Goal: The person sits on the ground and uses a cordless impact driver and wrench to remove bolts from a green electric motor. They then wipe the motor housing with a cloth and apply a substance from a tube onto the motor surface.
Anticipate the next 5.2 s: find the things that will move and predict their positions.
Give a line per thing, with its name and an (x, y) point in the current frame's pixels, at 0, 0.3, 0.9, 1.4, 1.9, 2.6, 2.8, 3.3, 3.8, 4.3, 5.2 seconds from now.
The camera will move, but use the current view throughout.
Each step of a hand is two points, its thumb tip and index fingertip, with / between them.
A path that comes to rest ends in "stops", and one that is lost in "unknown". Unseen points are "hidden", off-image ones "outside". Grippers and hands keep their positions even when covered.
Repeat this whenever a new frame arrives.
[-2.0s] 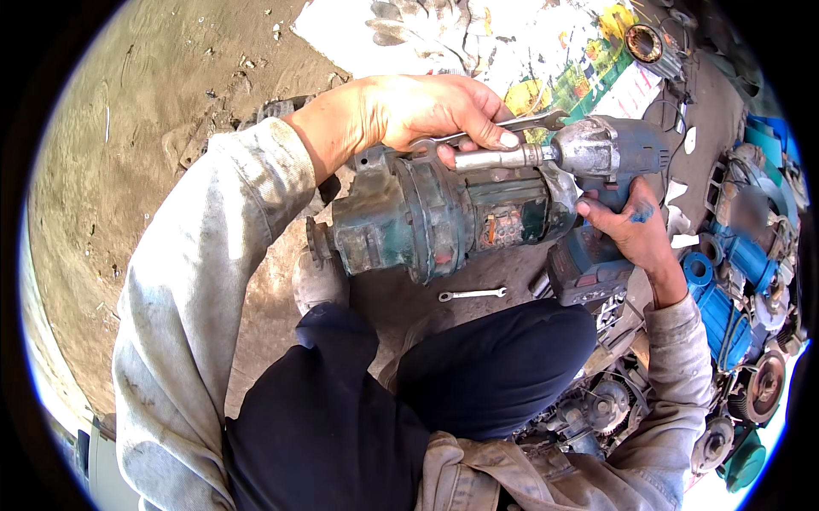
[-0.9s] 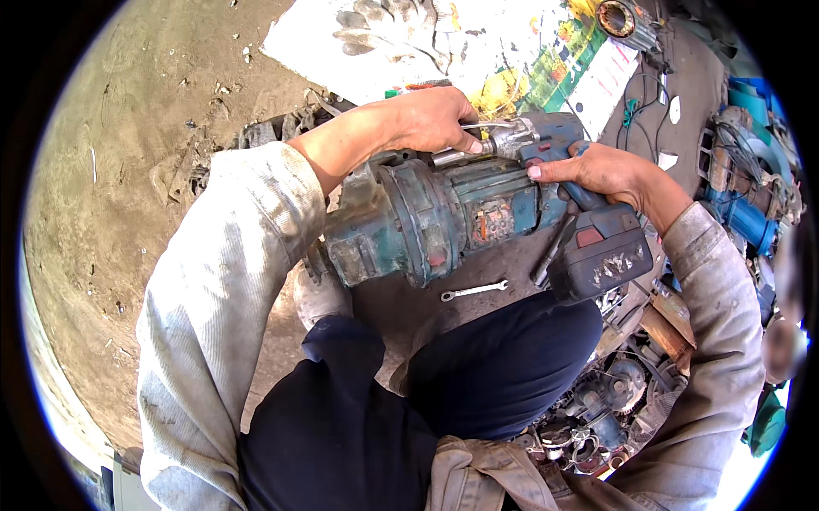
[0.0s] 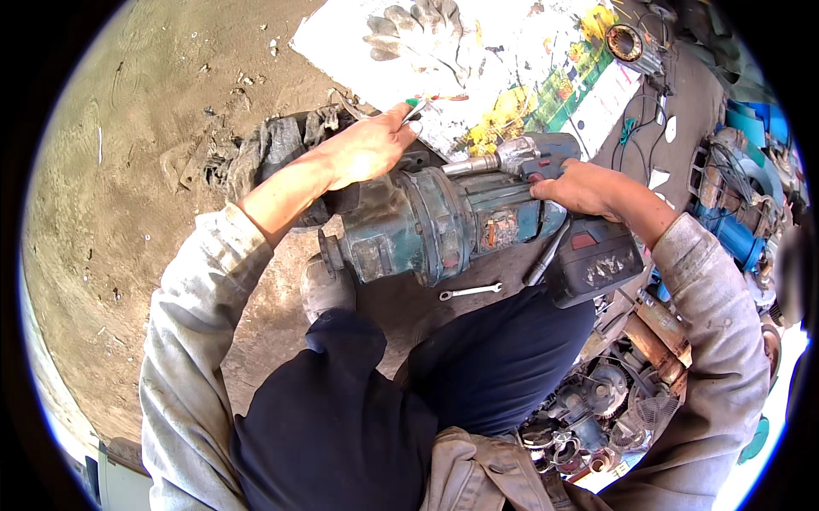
cordless impact driver: (569, 198) (566, 197) (572, 179) (574, 311) (487, 324) (510, 317) stops
double open-ended wrench: (412, 112) (377, 165) (476, 129) (542, 290) (462, 300) (414, 307) (316, 297) (335, 228) (327, 194) (321, 167) (350, 178)
silver combination wrench: (470, 291) (470, 291) (470, 291) (470, 291) (470, 291) (479, 291) (499, 298) (537, 180) (473, 143) (454, 131) (450, 131)
left hand: (419, 136)/(406, 117) (378, 183)/(375, 158) (475, 151)/(464, 129) (538, 307)/(541, 284) (462, 309)/(464, 294) (417, 322)/(409, 313) (376, 236)/(377, 225) (377, 199)/(371, 207) (376, 188)/(366, 197) (380, 174)/(368, 186) (340, 185)/(351, 169)
right hand: (536, 189)/(555, 194) (531, 189)/(557, 188) (564, 177)/(577, 165) (542, 309)/(560, 302) (474, 329)/(489, 326) (444, 299)/(445, 298) (487, 312)/(497, 305) (658, 170)/(633, 197) (506, 57)/(512, 87) (472, 41)/(491, 86) (441, 43)/(455, 82)

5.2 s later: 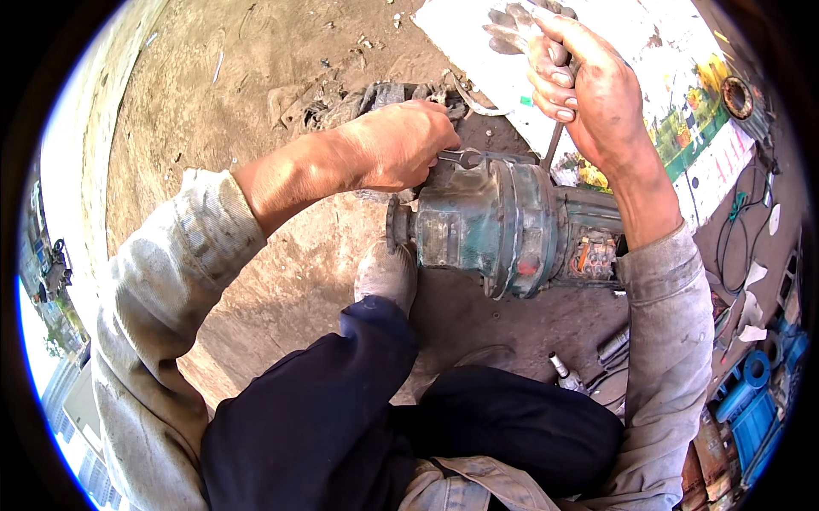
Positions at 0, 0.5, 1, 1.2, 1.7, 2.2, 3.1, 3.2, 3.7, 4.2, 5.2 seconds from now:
double open-ended wrench: (445, 156) (444, 124) (460, 88) (447, 74) (461, 122) (488, 134) (508, 91) (510, 94) (512, 130) (429, 96) (403, 397)
silver combination wrench: (558, 125) (566, 126) (571, 129) (571, 128) (570, 129) (570, 129) (547, 126) (546, 129) (545, 128) (629, 94) (576, 326)
green electric gear motor: (531, 230) (531, 230) (531, 230) (531, 230) (531, 230) (531, 230) (528, 230) (527, 233) (532, 233) (564, 234) (564, 234)
left hand: (433, 159)/(449, 147) (420, 123)/(440, 103) (440, 56)/(431, 50) (416, 24)/(396, 14) outside/(423, 47) (457, 3)/(462, 41) (530, 34)/(514, 65) (530, 34)/(514, 67) (540, 35)/(518, 68) outside/(398, 24) (422, 406)/(386, 369)
right hand: (547, 16)/(562, 57) (575, 23)/(590, 58) (581, 26)/(595, 61) (582, 25)/(596, 61) (583, 26)/(596, 59) (583, 27)/(597, 60) (531, 12)/(518, 20) (532, 10)/(519, 21) outside/(519, 24) unknown

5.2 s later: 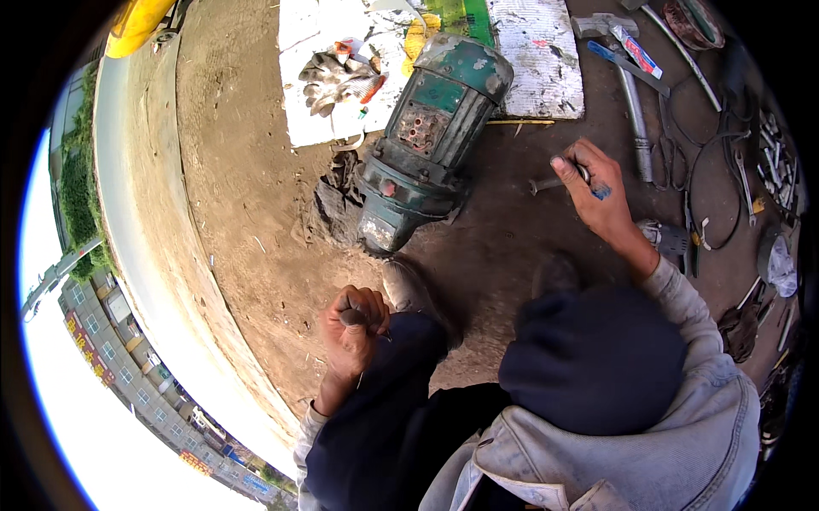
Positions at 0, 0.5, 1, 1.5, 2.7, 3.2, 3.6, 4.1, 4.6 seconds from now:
double open-ended wrench: (362, 324) (308, 328) (305, 305) hidden hidden (321, 248) (319, 208) hidden hidden
silver combination wrench: (561, 181) (606, 154) (595, 183) stops
left hand: (344, 316)/(361, 317) (289, 297)/(306, 309) (344, 293)/(329, 292) (394, 256)/(366, 231) (378, 251)/(363, 237) (364, 245)/(366, 235) (354, 215)/(358, 205) (436, 234)/(437, 228) (545, 376)/(546, 367)
right hand: (556, 162)/(574, 170) (626, 170)/(634, 177) (522, 271)/(526, 262) (535, 264)/(537, 249) (528, 272)/(532, 249) (529, 276)/(534, 250) (530, 278)/(536, 250) (524, 274)/(533, 243) (520, 276)/(536, 243)

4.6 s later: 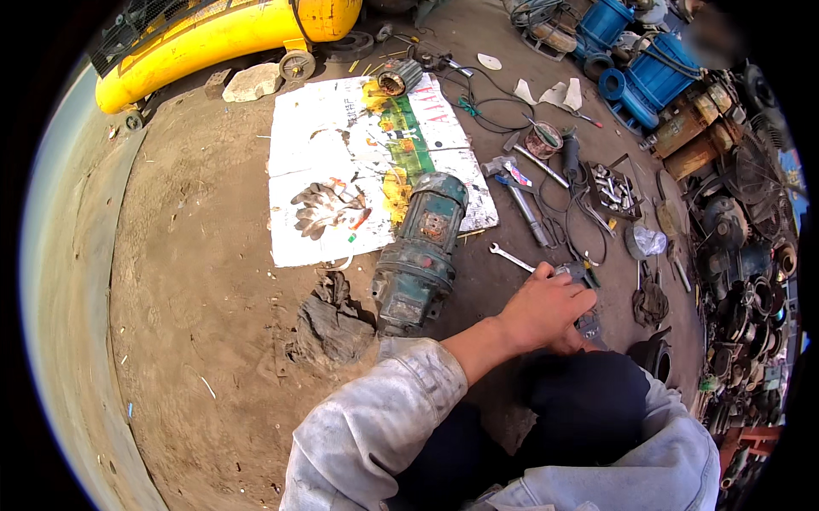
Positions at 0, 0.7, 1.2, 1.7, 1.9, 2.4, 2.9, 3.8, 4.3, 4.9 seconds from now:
double open-ended wrench: hidden (500, 287) (601, 291) (612, 272) stops
grey work glove with orange cuff: (328, 213) (328, 213) (328, 213) (328, 213) (328, 213) (328, 213) (312, 215) (338, 205) (444, 202) (416, 171)
left hand: (577, 319)/(575, 311) (515, 227)/(504, 239) (496, 250)/(487, 277) (503, 341)/(485, 322) (511, 332)/(495, 317) (316, 234)/(308, 225) (312, 233)/(316, 212) (311, 184)/(303, 189) (448, 172)/(430, 172) (391, 143)/(415, 141)
right hand: (494, 347)/(494, 320) (500, 306)/(500, 310) (597, 290)/(604, 285) (517, 353)/(510, 342) (514, 354)/(508, 343) (514, 363)/(510, 351) (524, 362)/(517, 354) (532, 223)/(508, 202) (426, 145)/(422, 130) (428, 188)/(413, 155)

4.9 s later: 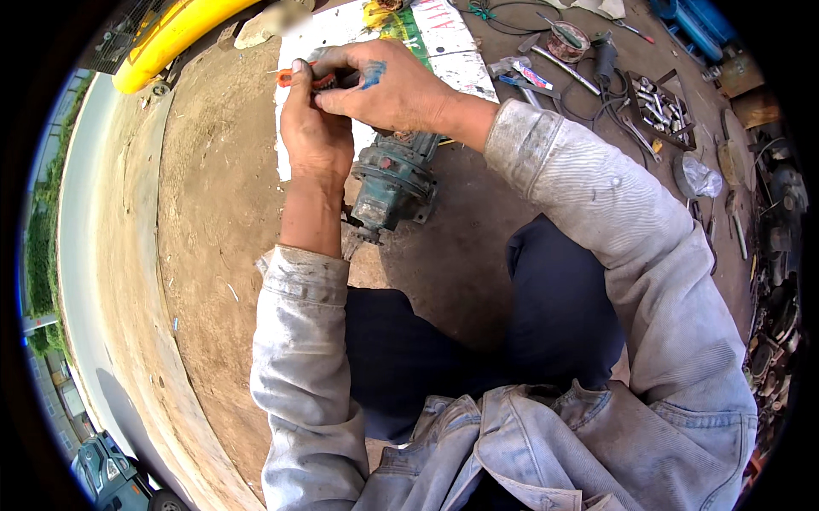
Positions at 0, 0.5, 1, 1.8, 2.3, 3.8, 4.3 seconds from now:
grey work glove with orange cuff: (328, 82) (339, 81) (384, 68) (447, 56) (441, 48) (469, 42) (439, 30)
left hand: (290, 68)/(330, 55) (333, 95)/(338, 81) (350, 88)/(351, 81) (401, 55)/(392, 55) (404, 52)/(389, 55) (468, 65)/(451, 60) (373, 24)/(419, 25)
right hand: (321, 96)/(316, 70) (314, 98)/(343, 78) (312, 101)/(324, 87) (352, 62)/(356, 64) (446, 63)/(436, 74) (473, 43)/(468, 43) (442, 34)/(421, 34)

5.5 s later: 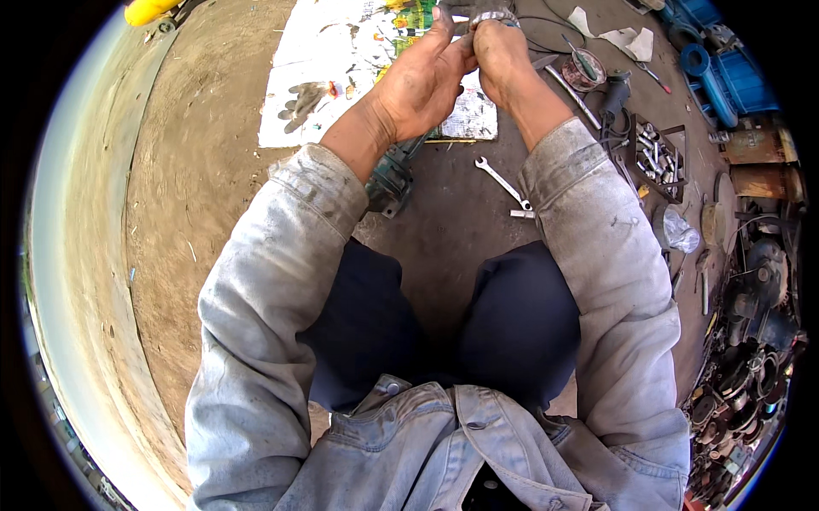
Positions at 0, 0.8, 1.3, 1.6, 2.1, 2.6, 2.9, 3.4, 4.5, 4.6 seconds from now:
grey work glove with orange cuff: (484, 13) (377, 19) (361, 38) (347, 50) (334, 58) (309, 85) (295, 101) (235, 128) (265, 102) (261, 93)
left hand: (431, 8)/(494, 32) (342, 0)/outside (329, 2)/(325, 9) (324, 6)/(322, 20) (286, 35)/(286, 58) (303, 54)/(300, 63) (269, 71)/(277, 68) (212, 123)/(220, 123) (232, 88)/(252, 93) (224, 79)/(253, 75)
right hand: (474, 26)/(459, 34) (374, 49)/(382, 37) (389, 118)/(390, 103) (391, 117)/(395, 107) (382, 136)/(384, 125) (404, 160)/(401, 148) (389, 130)/(389, 122) (362, 139)/(358, 129) (371, 58)/(369, 52) (343, 65)/(337, 55)

